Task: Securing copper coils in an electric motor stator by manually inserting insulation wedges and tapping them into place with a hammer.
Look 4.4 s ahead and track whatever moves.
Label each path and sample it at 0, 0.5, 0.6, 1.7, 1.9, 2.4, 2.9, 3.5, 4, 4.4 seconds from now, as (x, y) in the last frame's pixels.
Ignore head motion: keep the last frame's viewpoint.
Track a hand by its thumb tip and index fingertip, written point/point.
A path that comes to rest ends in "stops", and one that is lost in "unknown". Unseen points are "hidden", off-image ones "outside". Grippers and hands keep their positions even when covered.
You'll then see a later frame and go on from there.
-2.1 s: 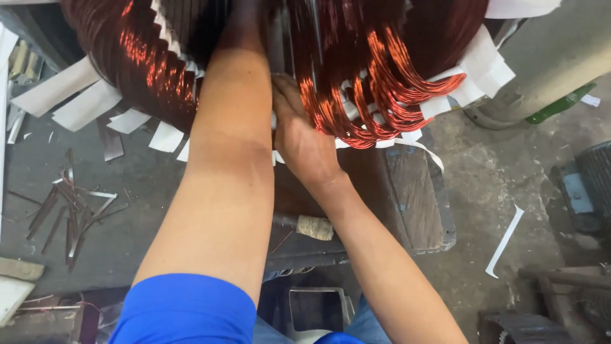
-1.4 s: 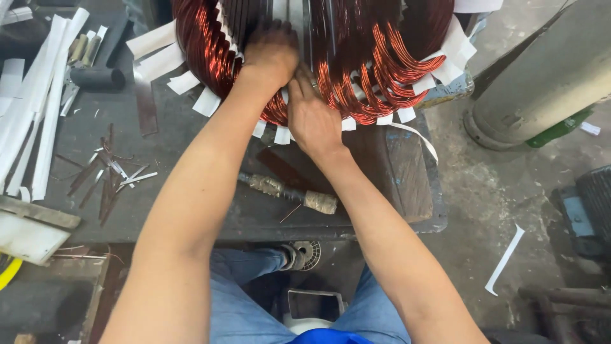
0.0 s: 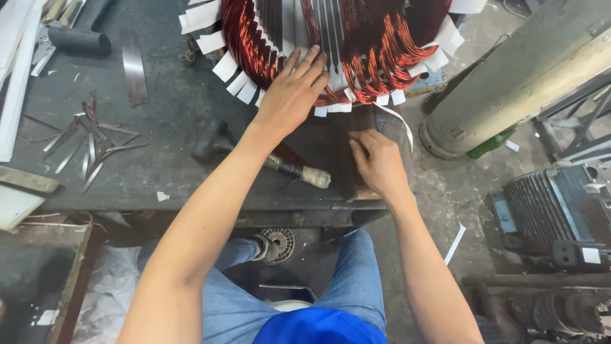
left hand: (308, 87)/(326, 73) (316, 292)/(312, 290) (321, 308)/(311, 306) (320, 256)/(320, 255) (329, 130)/(331, 105) (331, 110)/(332, 93) (323, 100)/(322, 95) (310, 111)/(315, 84) (324, 101)/(316, 83) (329, 111)/(320, 94)
right hand: (353, 142)/(350, 136) (349, 148)/(349, 143) (348, 151)/(349, 146) (349, 144)/(352, 144) (352, 138)/(353, 132) (349, 108)/(338, 115) (333, 103)/(324, 115) (325, 112)/(324, 94) (330, 93)/(319, 106) (365, 125)/(373, 115)

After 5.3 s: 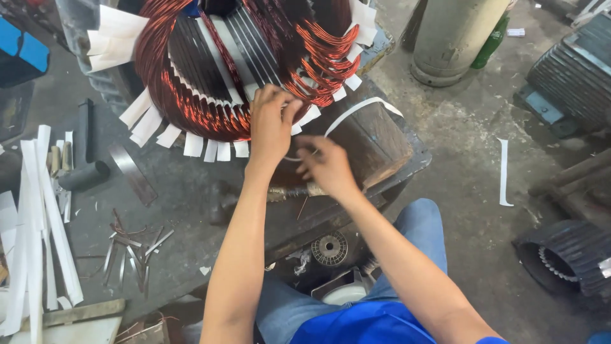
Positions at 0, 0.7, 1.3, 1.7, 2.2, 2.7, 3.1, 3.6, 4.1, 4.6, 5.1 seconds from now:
long white binding tape: (348, 113) (482, 87) (373, 107) stops
left hand: (300, 104)/(294, 108) (353, 253)/(349, 234) (264, 141)/(253, 130) (272, 144)/(261, 126) (264, 146)/(260, 127) (262, 145)/(255, 121) (265, 144)/(251, 117) (265, 139)/(256, 113) (265, 134)/(259, 114) stops
right hand: (298, 151)/(296, 141) (509, 88)/(513, 82) (253, 126)/(252, 110) (255, 116)/(260, 109) (255, 117)/(266, 114) (262, 116)/(267, 115) (259, 110)/(261, 107) (259, 110)/(261, 110) (257, 112)/(261, 111) (261, 115)/(265, 114) (261, 114)/(265, 115)

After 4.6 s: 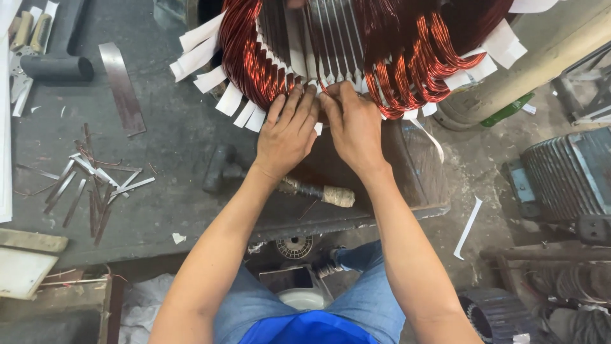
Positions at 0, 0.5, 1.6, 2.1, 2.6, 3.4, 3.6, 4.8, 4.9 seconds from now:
left hand: (314, 120)/(318, 99) (315, 119)/(318, 99) (318, 122)/(320, 96) (320, 121)/(320, 101) (316, 122)/(319, 98) (314, 121)/(315, 104) (311, 128)/(314, 111) (310, 122)/(315, 101) (311, 119)/(316, 97)

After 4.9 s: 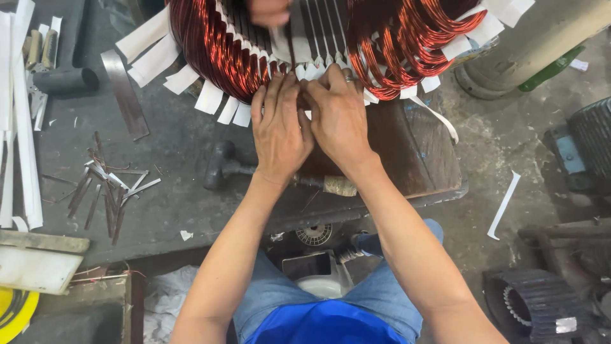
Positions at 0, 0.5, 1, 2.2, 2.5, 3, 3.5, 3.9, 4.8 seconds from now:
left hand: (298, 107)/(299, 83) (302, 103)/(308, 81) (313, 108)/(306, 83) (298, 95)/(304, 86) (301, 94)/(305, 89) (300, 94)/(305, 89) (299, 102)/(305, 86) stops
right hand: (311, 93)/(306, 93) (316, 103)/(309, 99) (328, 108)/(313, 89) (326, 106)/(313, 87) (327, 106)/(313, 86) (326, 105)/(313, 85) (326, 106)/(312, 84) (325, 104)/(312, 85) (308, 52)/(321, 29)

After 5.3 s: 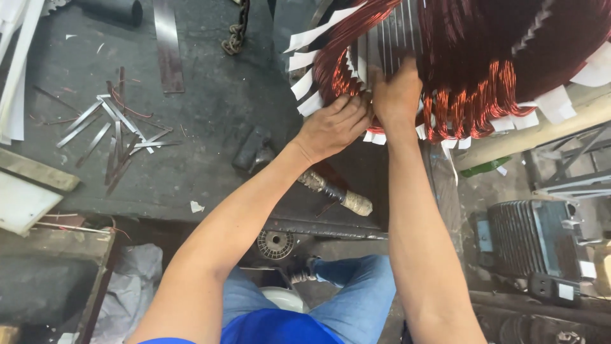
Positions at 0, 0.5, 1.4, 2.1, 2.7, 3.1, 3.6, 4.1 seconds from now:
white folded insulation paper strip: (363, 53) (418, 34) (374, 44) (174, 137) (206, 112) (214, 116) stops
white folded insulation paper strip: (374, 50) (426, 26) (392, 43) (227, 102) (231, 112) (239, 133) stops
right hand: (376, 66)/(393, 61) (408, 57)/(405, 50) (379, 59)/(388, 85) (270, 183)/(288, 193) (197, 185)/(203, 173) (384, 144)/(389, 115) (364, 134)/(379, 110) (367, 136)/(379, 112)

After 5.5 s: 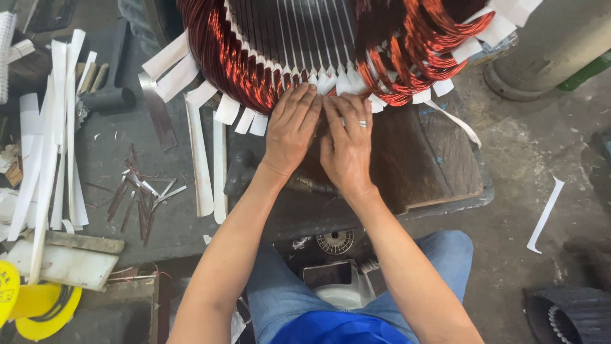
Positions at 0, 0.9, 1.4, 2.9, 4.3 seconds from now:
black mallet with wrapped handle: (301, 182) (301, 182) (301, 182) (301, 182) (345, 150)
left hand: (317, 107)/(320, 96) (317, 109)/(320, 96) (351, 119)/(337, 99) (307, 150)/(304, 137) (398, 137)/(397, 102)
right hand: (333, 127)/(325, 99) (336, 129)/(326, 99) (370, 126)/(355, 99) (334, 169)/(328, 149) (334, 202)/(337, 200)

